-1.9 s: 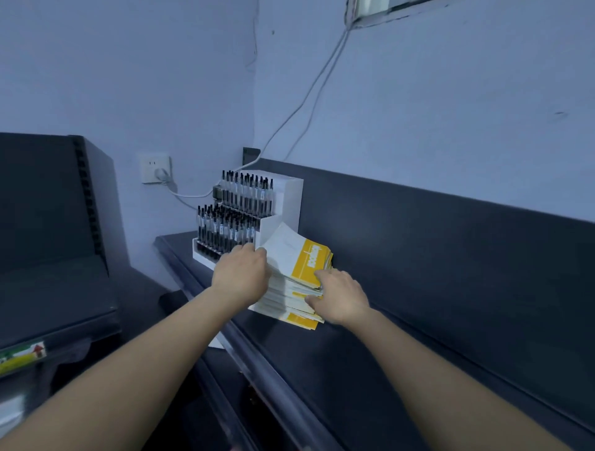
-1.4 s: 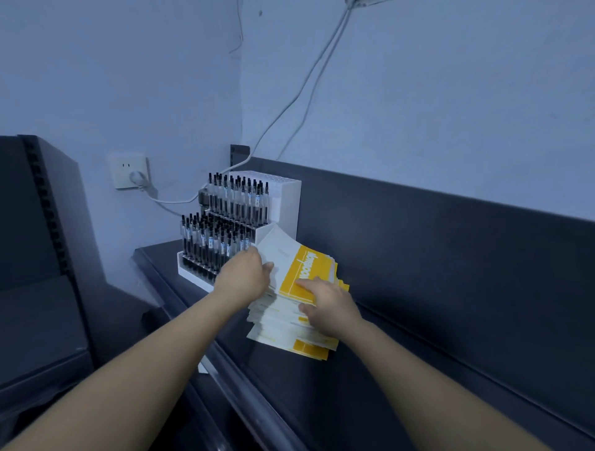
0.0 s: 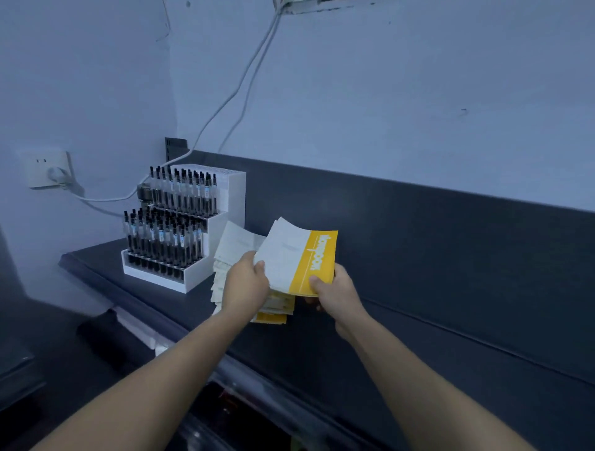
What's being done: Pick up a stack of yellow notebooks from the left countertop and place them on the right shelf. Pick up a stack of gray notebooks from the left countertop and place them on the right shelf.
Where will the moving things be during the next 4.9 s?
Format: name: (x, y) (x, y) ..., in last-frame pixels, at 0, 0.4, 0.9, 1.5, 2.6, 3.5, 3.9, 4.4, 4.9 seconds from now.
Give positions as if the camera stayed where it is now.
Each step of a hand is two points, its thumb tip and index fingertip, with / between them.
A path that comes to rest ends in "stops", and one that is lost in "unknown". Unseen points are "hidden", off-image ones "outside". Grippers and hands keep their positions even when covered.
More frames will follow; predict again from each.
stack of yellow and white notebooks: (296, 259) (379, 287) (532, 371) outside outside outside stops
stack of gray and white notebooks: (240, 243) (240, 243) (240, 243) (240, 243) (240, 243) (240, 243) (240, 243) (252, 253) (246, 254)
left hand: (255, 258)/(261, 257) (337, 294)/(343, 294) (500, 390)/(495, 386) outside outside (409, 406)/(388, 370) (274, 327)/(265, 308) (241, 260)/(228, 253) (222, 240)/(209, 239)
right hand: (314, 275)/(316, 264) (406, 309)/(410, 284) (592, 415)/(578, 372) outside outside (476, 426)/(466, 376) (329, 343)/(333, 309) (268, 286)/(281, 279) (250, 282)/(253, 259)

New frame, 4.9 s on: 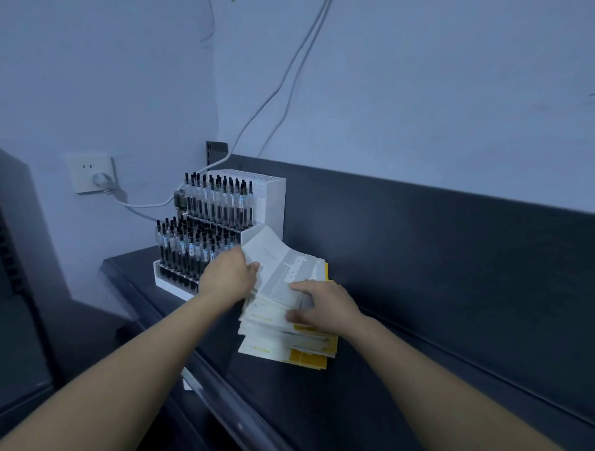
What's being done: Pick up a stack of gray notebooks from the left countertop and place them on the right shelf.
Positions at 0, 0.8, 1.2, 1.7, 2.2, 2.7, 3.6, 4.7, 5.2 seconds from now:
stack of gray and white notebooks: (284, 268) (279, 271) (293, 277) (297, 289) (345, 292) outside hidden hidden hidden
left hand: (255, 259)/(241, 256) (247, 263)/(238, 271) (266, 276)/(248, 280) (279, 289)/(259, 289) (318, 303)/(310, 292) (468, 379)/(456, 370) unknown
right hand: (285, 312)/(290, 282) (291, 297)/(306, 301) (312, 306)/(312, 286) (327, 317)/(325, 300) (374, 337)/(386, 296) outside unknown

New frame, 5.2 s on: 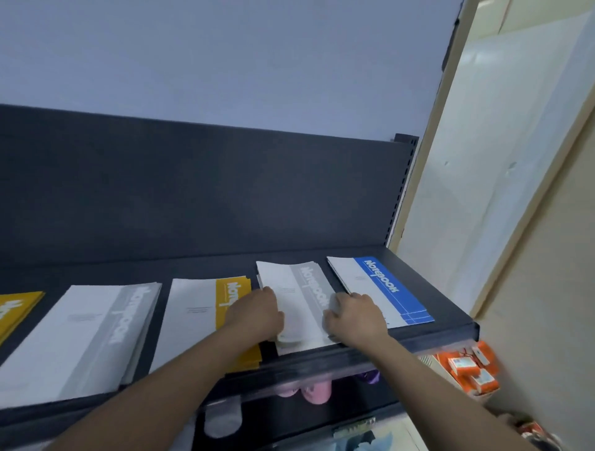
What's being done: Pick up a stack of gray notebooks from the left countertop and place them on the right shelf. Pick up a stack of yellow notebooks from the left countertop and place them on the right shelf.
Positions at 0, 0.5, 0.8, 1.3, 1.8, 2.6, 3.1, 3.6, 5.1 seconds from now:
left hand: (279, 306)/(268, 301) (225, 297)/(218, 287) (92, 322)/(81, 291) outside unknown
right hand: (331, 308)/(338, 309) (280, 289)/(283, 267) (157, 304)/(160, 263) outside outside outside outside unknown

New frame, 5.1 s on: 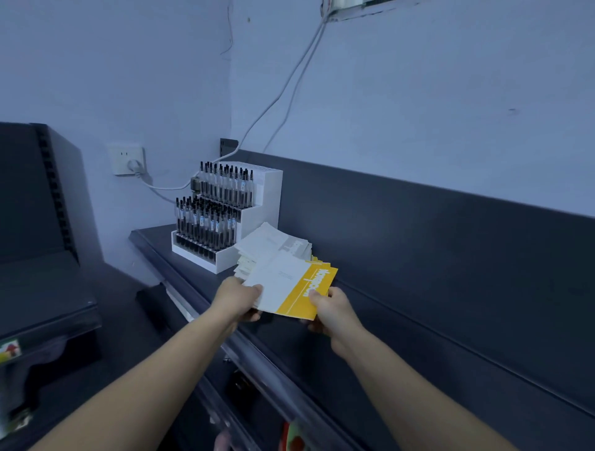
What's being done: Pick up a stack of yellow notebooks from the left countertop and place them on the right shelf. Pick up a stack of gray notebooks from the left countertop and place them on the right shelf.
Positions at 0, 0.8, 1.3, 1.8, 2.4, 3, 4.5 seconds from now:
stack of yellow and white notebooks: (288, 285) (423, 378) outside hidden hidden hidden hidden
left hand: (260, 287)/(260, 290) (353, 367)/(366, 381) outside unknown
right hand: (310, 290)/(309, 292) (477, 424)/(492, 388) outside unknown

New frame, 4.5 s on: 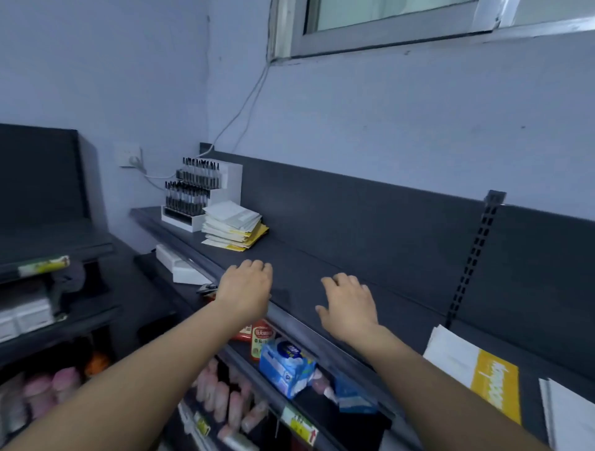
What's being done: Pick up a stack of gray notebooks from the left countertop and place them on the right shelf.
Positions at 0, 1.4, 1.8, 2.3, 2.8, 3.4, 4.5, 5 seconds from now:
stack of gray and white notebooks: (232, 216) (231, 211) (229, 210) (228, 214) (223, 213) (221, 211) stops
left hand: (272, 286)/(269, 263) (217, 207)/(212, 204) (213, 207)/(208, 210) (209, 208)/(206, 210) (204, 209)/(198, 216) (200, 208)/(198, 214) (193, 208)/(192, 210) (192, 211)/(192, 210)
right hand: (315, 301)/(322, 280) (223, 227)/(241, 227) (219, 229)/(235, 212) (230, 233)/(234, 214) (226, 225)/(231, 228) (228, 226)/(237, 216) (222, 231)/(237, 213) (235, 217)/(237, 220)

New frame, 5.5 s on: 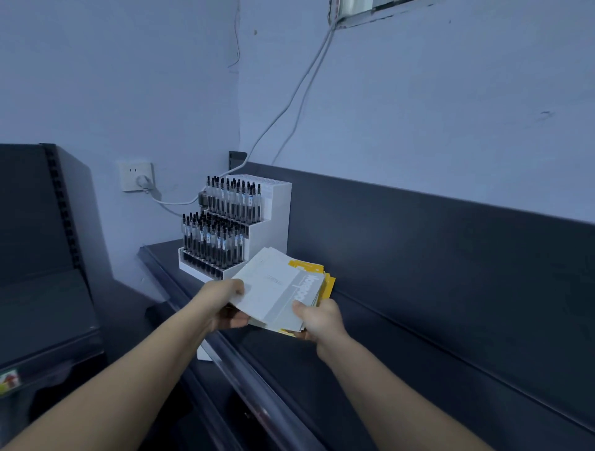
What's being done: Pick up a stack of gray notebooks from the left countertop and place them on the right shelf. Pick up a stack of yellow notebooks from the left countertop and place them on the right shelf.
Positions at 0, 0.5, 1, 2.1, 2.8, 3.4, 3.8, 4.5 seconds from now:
stack of gray and white notebooks: (277, 289) (317, 305) (442, 423) hidden hidden hidden hidden hidden
left hand: (241, 294)/(246, 295) (278, 290)/(285, 304) (362, 339)/(372, 342) unknown
right hand: (294, 303)/(296, 299) (352, 308)/(343, 305) (471, 419)/(465, 383) unknown

